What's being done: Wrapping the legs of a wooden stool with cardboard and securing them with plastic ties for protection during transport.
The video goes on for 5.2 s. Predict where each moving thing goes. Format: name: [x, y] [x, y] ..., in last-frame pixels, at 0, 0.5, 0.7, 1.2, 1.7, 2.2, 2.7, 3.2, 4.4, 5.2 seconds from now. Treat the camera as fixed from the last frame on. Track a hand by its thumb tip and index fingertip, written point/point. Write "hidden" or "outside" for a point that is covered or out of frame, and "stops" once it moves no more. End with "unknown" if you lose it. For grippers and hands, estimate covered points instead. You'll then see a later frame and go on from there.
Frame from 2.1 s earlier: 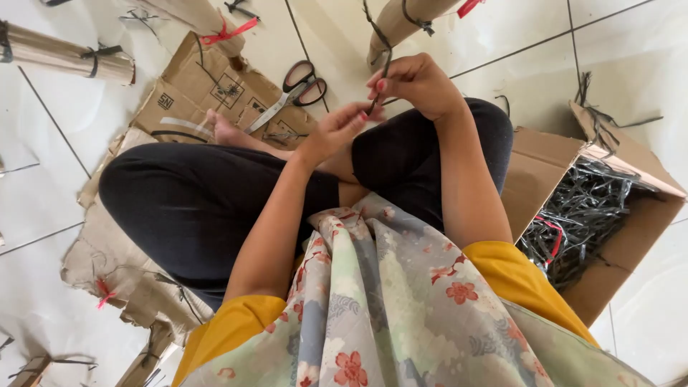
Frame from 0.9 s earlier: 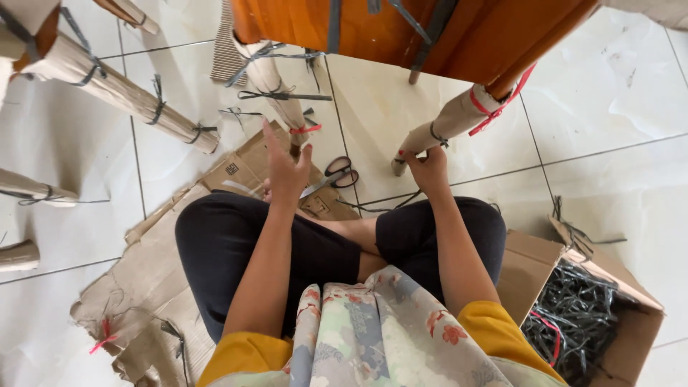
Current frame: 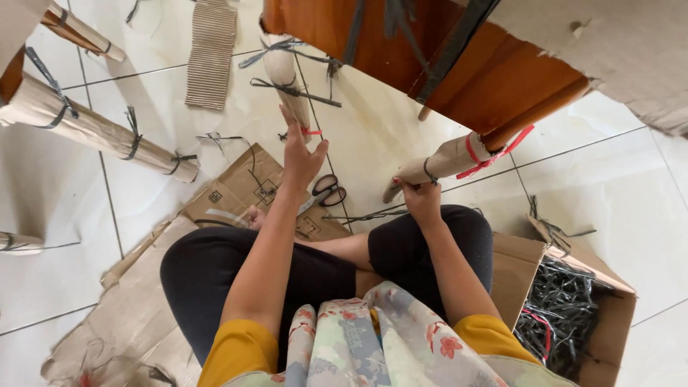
orange wooden stool with partly wrapped legs: [430, 59] [459, 60] [459, 50] [429, 43] [453, 55] [401, 67] [326, 76] [342, 96] [515, 99] [515, 99]
black plastic tie: [376, 214] [368, 202] [359, 197] [373, 167] [380, 182] [432, 217] [410, 197] [397, 222] [363, 216] [352, 198]
black-handled scissors: [319, 197] [319, 197] [319, 197] [319, 197] [319, 197] [319, 197] [319, 197] hidden [319, 211] [302, 212]
left hand: [327, 143]/[283, 105] [329, 128]/[286, 89] [330, 135]/[311, 99] [376, 182]/[372, 153] [389, 198]/[368, 166] [440, 237]/[405, 200] [415, 231]/[372, 197] [352, 222]/[307, 199] [326, 217]/[313, 205] [331, 221]/[333, 211]
right hand: [395, 177]/[405, 181] [374, 171]/[397, 185] [361, 167]/[381, 176] [356, 166]/[368, 169] [373, 179]/[378, 159] [443, 157]/[457, 144] [421, 131]/[428, 126] [415, 164]/[423, 162] [379, 222]/[378, 212] [331, 235]/[336, 212]

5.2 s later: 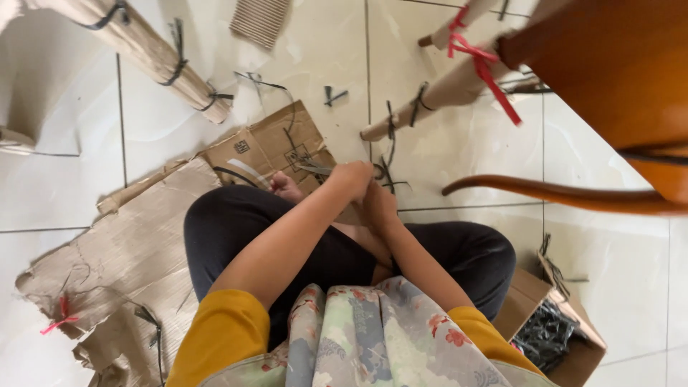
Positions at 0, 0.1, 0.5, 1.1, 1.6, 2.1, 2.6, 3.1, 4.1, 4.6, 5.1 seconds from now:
orange wooden stool with partly wrapped legs: [618, 97] [618, 97] [618, 97] [618, 97] [618, 97] [618, 97] [618, 97] [618, 97] [618, 97] [618, 97] [637, 102]
black plastic tie: [387, 172] [391, 173] [416, 195] [327, 65] [353, 102] [442, 164] [568, 250] [635, 252] outside outside [671, 181]
corrugated cardboard strip: [260, 19] [260, 19] [260, 19] [260, 19] outside [350, 67] outside outside outside hidden hidden
black-handled scissors: [331, 173] [329, 172] hidden hidden hidden hidden [480, 213] stops
left hand: [359, 189]/[363, 180] [359, 192]/[365, 187] [392, 168]/[384, 158] [362, 151]/[360, 121] [365, 128]/[373, 108] [418, 170]/[426, 137] [485, 216]/[500, 208] [561, 215]/[558, 205] [650, 188]/[628, 140] [569, 187]/[587, 172] [561, 177]/[584, 154]
right hand: [356, 201]/[366, 182] [363, 197]/[368, 190] [370, 168]/[369, 175] [278, 89]/[290, 60] [315, 106]/[312, 101] [409, 165]/[402, 170] [573, 240]/[571, 241] [675, 244]/[674, 248] outside outside/[653, 209] [666, 216]/[616, 205]

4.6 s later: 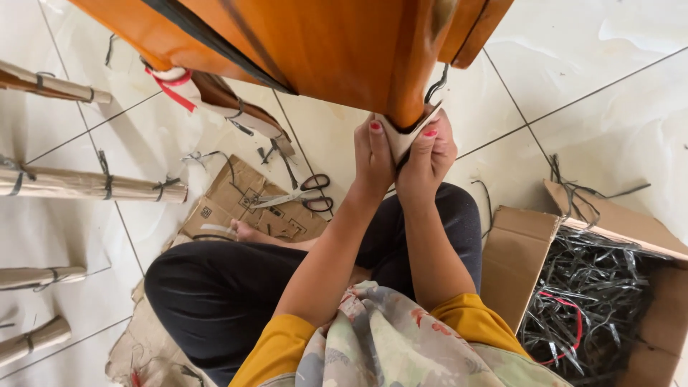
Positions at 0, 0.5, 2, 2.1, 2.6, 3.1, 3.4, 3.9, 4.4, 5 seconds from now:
orange wooden stool with partly wrapped legs: [317, 48] [315, 50] [301, 55] stops
black plastic tie: [436, 88] [387, 95] [393, 120] [403, 116] [446, 118] [384, 139] [326, 101] [331, 117] [318, 152] [358, 160]
corrugated cardboard strip: [403, 138] [359, 136] [366, 124] [366, 124] [363, 125] [366, 132] [361, 134] [362, 128] [349, 137] [358, 138]
left hand: [369, 125]/[398, 100] [328, 128]/[357, 94] [381, 118]/[350, 90] [382, 118]/[350, 90] [380, 119]/[347, 91] [389, 133]/[354, 93] [371, 138]/[325, 87] [336, 118]/[338, 108] [307, 173]/[311, 163] [393, 208]/[433, 204]
right hand: [436, 127]/[406, 120] [393, 128]/[371, 132] [401, 97]/[401, 83] [404, 117]/[403, 92] [449, 127]/[443, 106] [391, 107]/[386, 99] [357, 145]/[355, 120] [346, 131]/[348, 110] [328, 136]/[339, 112] [314, 133]/[356, 106]

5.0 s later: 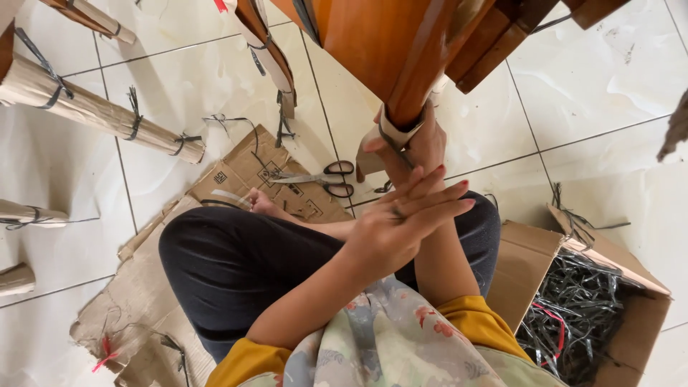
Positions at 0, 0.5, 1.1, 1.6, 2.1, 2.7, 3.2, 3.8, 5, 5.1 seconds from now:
black plastic tie: [396, 156] [428, 157] [416, 149] [406, 159] [393, 180] [387, 155] [381, 126] [384, 126] [375, 145] [374, 148]
corrugated cardboard strip: [393, 137] [406, 131] [385, 128] [384, 126] [388, 127] [410, 130] stops
left hand: [431, 204]/[471, 204] [378, 155]/[378, 130] [380, 134]/[395, 132] [393, 148]/[401, 143] [393, 152]/[395, 150] [377, 138]/[395, 119] [379, 145]/[370, 114] [381, 132]/[383, 132] [377, 138]/[376, 139] [377, 139]/[376, 138]
right hand: [350, 127]/[396, 106] [420, 133]/[412, 81] [397, 133]/[399, 122] [406, 176]/[402, 185] [424, 173]/[401, 154] [395, 148]/[382, 158] [400, 141]/[385, 143] [402, 144]/[396, 147] [399, 144]/[401, 136] [395, 145]/[398, 137]

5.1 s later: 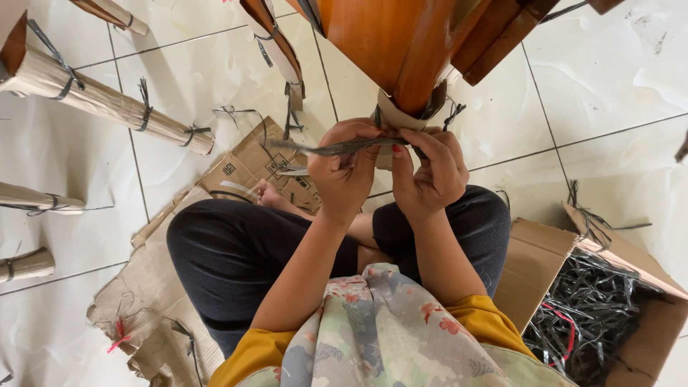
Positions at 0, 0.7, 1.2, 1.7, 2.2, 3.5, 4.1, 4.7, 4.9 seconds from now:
black plastic tie: [376, 141] [395, 115] [391, 112] [386, 107] [386, 118] [396, 134] stops
left hand: [379, 131]/[378, 131] [387, 129]/[385, 128] [392, 121]/[361, 115] [387, 128]/[355, 126] [392, 141]/[394, 133] [287, 137]/[296, 162] [382, 157]/[366, 133] [362, 121]/[385, 129] [355, 117]/[377, 132]
right hand: [398, 138]/[401, 129] [407, 130]/[411, 130] [420, 127]/[424, 126] [408, 130]/[397, 126] [394, 136]/[397, 140] [461, 98]/[431, 117] [432, 115]/[434, 105] [434, 124]/[418, 133] [439, 137]/[415, 148]

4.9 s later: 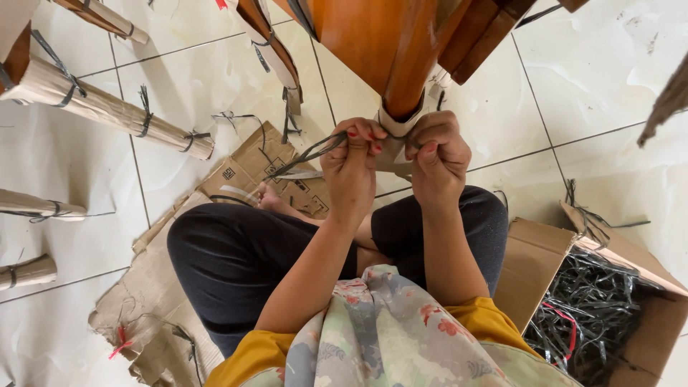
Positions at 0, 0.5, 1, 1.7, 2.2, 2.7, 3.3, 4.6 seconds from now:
black plastic tie: [392, 135] [393, 140] [391, 140] [378, 149] [394, 146] [385, 144] [388, 150] [387, 141]
left hand: [352, 123]/[374, 137] [351, 123]/[365, 139] [344, 124]/[362, 137] [375, 142]/[382, 146] [390, 149]/[394, 143] [389, 149]/[389, 148] [376, 145]/[385, 142] [386, 156]/[393, 149]
right hand: [433, 141]/[411, 153] [460, 134]/[447, 147] [444, 147]/[433, 160] [421, 150]/[405, 162] [379, 183]/[391, 178] [397, 156]/[418, 140] [409, 167]/[412, 167] [398, 143]/[395, 141]

